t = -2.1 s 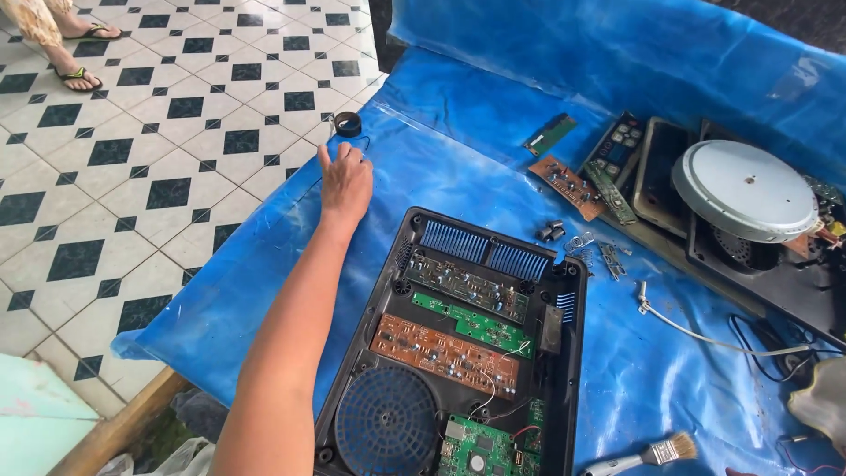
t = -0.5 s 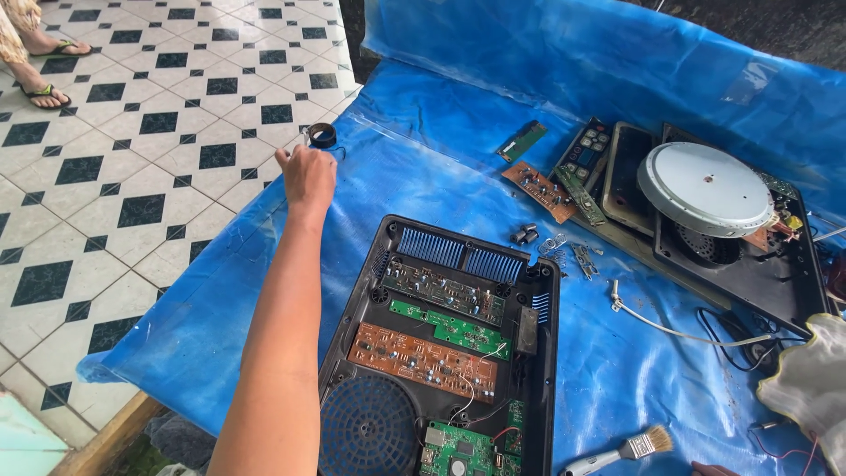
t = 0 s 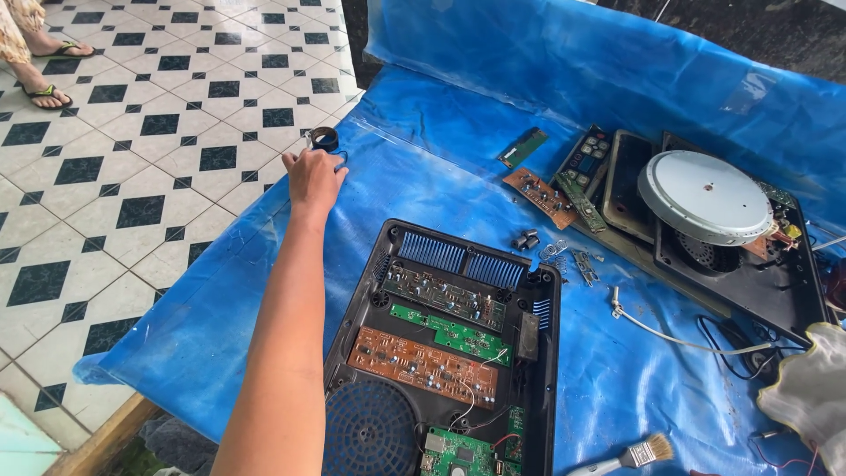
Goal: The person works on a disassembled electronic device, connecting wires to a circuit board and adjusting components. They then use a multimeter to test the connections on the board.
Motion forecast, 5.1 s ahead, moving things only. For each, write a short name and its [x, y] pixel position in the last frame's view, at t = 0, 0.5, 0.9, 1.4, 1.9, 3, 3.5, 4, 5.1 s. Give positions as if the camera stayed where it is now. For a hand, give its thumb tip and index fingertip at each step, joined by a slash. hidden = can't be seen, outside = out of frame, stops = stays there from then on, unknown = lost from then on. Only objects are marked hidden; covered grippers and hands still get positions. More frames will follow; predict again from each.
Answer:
short thin dark wire: [344, 157] [373, 212] [414, 290] outside outside [469, 466] [472, 464] [478, 462] [472, 472]
left hand: [342, 170]/[341, 164] [353, 148]/[357, 152] [497, 348]/[503, 350] outside outside [432, 450]/[436, 464] [448, 454]/[454, 461] [447, 459]/[453, 471] [443, 456]/[447, 467]

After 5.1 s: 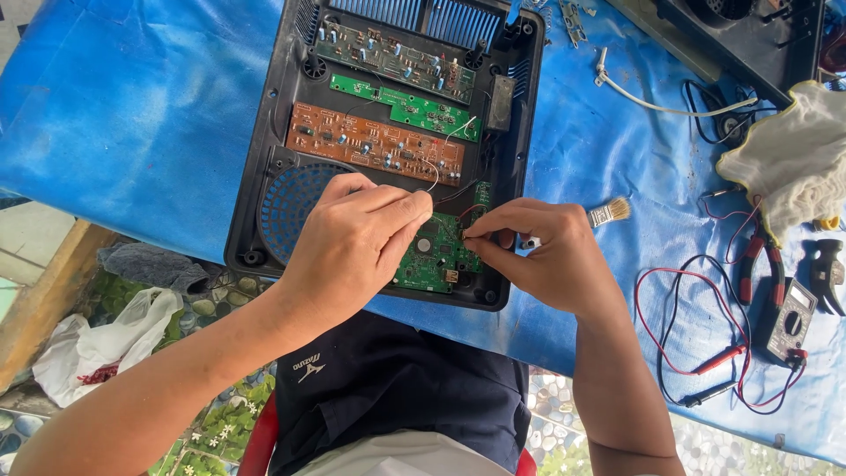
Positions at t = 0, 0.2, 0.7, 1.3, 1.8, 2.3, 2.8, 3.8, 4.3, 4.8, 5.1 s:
short thin dark wire: [451, 225] [453, 226] [458, 224] [463, 218] [461, 230] [464, 227] [467, 225] [469, 225] [472, 227] [475, 232] [466, 232]
left hand: [420, 208]/[424, 219] [408, 209]/[412, 218] [427, 227]/[426, 232] [425, 221]/[437, 210] [445, 235]/[451, 252] [456, 240]/[476, 234] [456, 234]/[463, 232] [413, 226]/[420, 228] [405, 234]/[415, 228] [281, 189]/[264, 154] [265, 177]/[250, 148]
right hand: [472, 243]/[467, 236] [478, 241]/[476, 231] [483, 223]/[487, 216] [481, 220]/[487, 219] [471, 229]/[468, 224] [464, 260]/[465, 255] [474, 238]/[477, 225] [482, 228]/[481, 223] [490, 230]/[485, 228] [488, 237]/[486, 237] [483, 236]/[474, 231]

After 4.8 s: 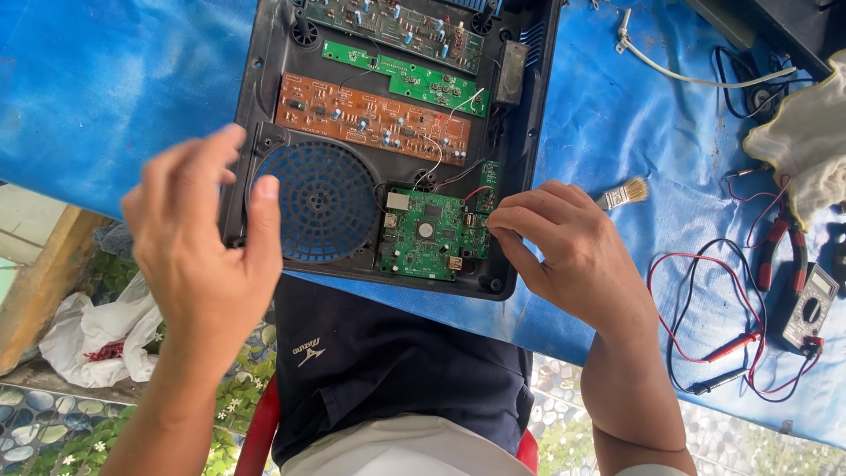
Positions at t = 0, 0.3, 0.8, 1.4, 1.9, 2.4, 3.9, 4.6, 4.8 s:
left hand: [267, 178]/[246, 139] [251, 162]/[234, 130] [254, 165]/[248, 144] [249, 165]/[248, 145] [250, 166]/[247, 148] [248, 168]/[249, 151] [485, 294]/[459, 253] stops
right hand: [496, 227]/[494, 228] [490, 226]/[480, 222] [479, 231]/[473, 227] [478, 223]/[480, 219] stops

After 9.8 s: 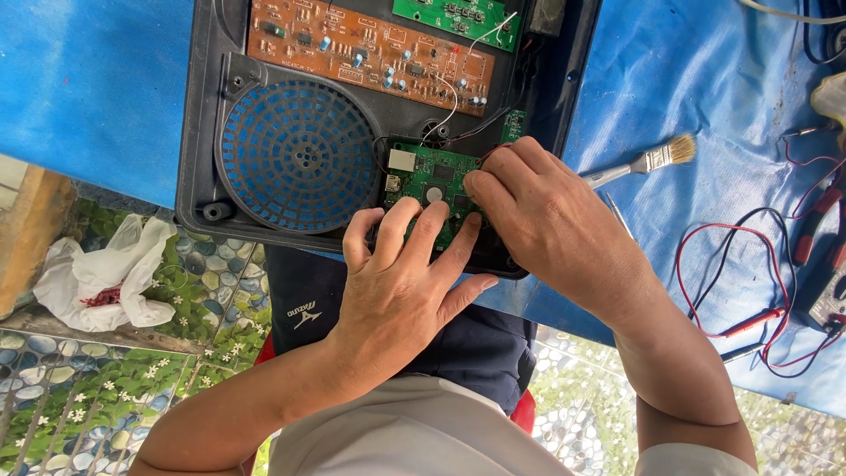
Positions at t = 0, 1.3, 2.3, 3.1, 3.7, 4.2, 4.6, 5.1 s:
right hand: [481, 184]/[482, 196] [471, 186]/[484, 200] [488, 224]/[474, 211] [496, 206]/[465, 205] [471, 186]/[473, 184] [477, 162]/[489, 174] [486, 165]/[488, 180] [489, 186]/[492, 199]

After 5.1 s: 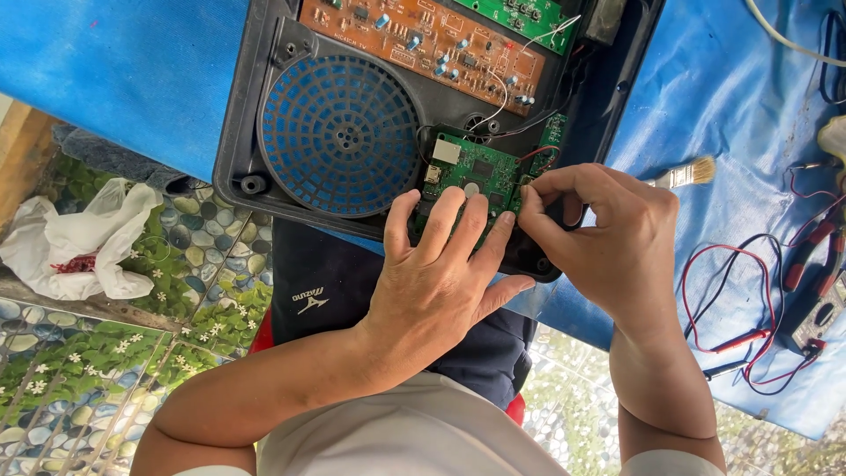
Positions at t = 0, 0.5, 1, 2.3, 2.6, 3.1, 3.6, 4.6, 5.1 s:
right hand: [533, 186]/[536, 199] [542, 183]/[540, 201] [544, 189]/[537, 198] [528, 209]/[524, 206] [525, 206]/[520, 198] [525, 200]/[528, 196] [519, 193]/[529, 186] [532, 186]/[528, 189] [528, 181]/[527, 189]

